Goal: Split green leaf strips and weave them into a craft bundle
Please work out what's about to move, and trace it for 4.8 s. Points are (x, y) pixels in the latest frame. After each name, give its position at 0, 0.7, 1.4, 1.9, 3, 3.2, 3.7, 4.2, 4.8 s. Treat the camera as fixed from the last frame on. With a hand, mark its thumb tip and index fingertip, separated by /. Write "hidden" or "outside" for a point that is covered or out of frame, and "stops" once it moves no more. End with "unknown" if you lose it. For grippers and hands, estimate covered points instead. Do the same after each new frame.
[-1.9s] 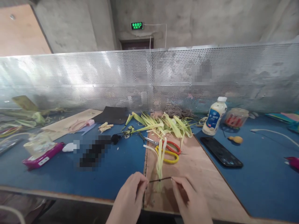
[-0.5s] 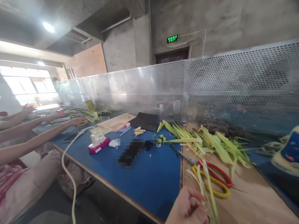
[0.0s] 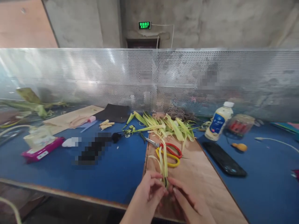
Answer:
thin black cord: (166, 182) (167, 184) (168, 183) (169, 187) stops
left hand: (167, 186)/(163, 180) (165, 190)/(162, 175) (167, 185)/(165, 173) (167, 189)/(171, 177) (166, 185)/(168, 185) (166, 186)/(169, 186) (167, 187)/(170, 187) (167, 188)/(171, 190) (164, 183)/(167, 186)

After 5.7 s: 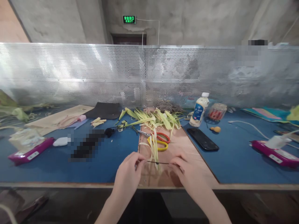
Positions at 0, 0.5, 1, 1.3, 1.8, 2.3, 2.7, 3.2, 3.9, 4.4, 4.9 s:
bundle of pale green leaf strips: (155, 150) (151, 129) (152, 113) (150, 120) (149, 119) (132, 136) (130, 146) (131, 146) stops
thin black cord: (157, 163) (151, 119) (150, 98) (148, 104) (148, 101) (129, 145) (129, 158) (133, 158) stops
left hand: (142, 160)/(145, 164) (138, 117)/(139, 120) (141, 97)/(140, 99) (143, 94)/(141, 98) (145, 95)/(144, 98) (126, 145)/(126, 150) (124, 156)/(125, 161) (130, 158)/(130, 162) (132, 163)/(132, 161) stops
right hand: (172, 162)/(170, 168) (169, 120)/(168, 125) (163, 97)/(163, 100) (156, 100)/(159, 103) (152, 98)/(154, 101) (137, 146)/(136, 149) (153, 152)/(149, 154) (153, 132)/(152, 129) (136, 158)/(137, 159) (137, 159)/(139, 159) (136, 153)/(137, 160)

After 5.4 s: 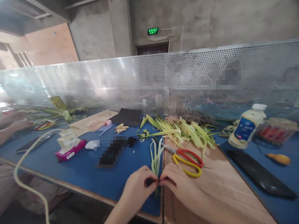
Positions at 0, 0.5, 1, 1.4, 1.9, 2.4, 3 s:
left hand: (155, 183)/(157, 185) (156, 185)/(157, 185) (159, 182)/(159, 186) (157, 177)/(159, 181) (168, 186)/(163, 186) (170, 182)/(165, 186) (168, 181)/(163, 186)
right hand: (159, 182)/(162, 184) (159, 176)/(164, 183) (161, 182)/(163, 183) (159, 175)/(168, 184) (161, 172)/(169, 183) (161, 174)/(170, 182) (166, 174)/(168, 175)

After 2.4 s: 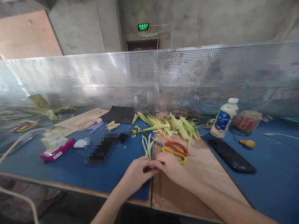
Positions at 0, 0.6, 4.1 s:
left hand: (158, 170)/(154, 174) (157, 169)/(152, 174) (150, 165)/(153, 170)

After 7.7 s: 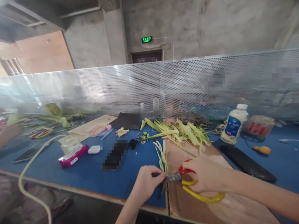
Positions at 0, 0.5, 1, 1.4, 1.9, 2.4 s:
right hand: (190, 186)/(190, 179) (192, 186)/(190, 178) (196, 187)/(192, 179) (196, 185)/(194, 178) (195, 183)/(195, 176) (195, 182)/(193, 176)

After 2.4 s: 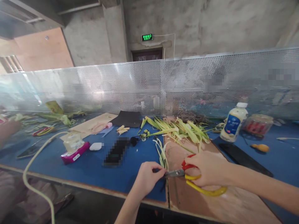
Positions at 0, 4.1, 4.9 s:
thin black cord: (165, 176) (165, 174) (163, 170)
left hand: (165, 170)/(167, 175) (164, 168)/(167, 175) (164, 163)/(165, 165)

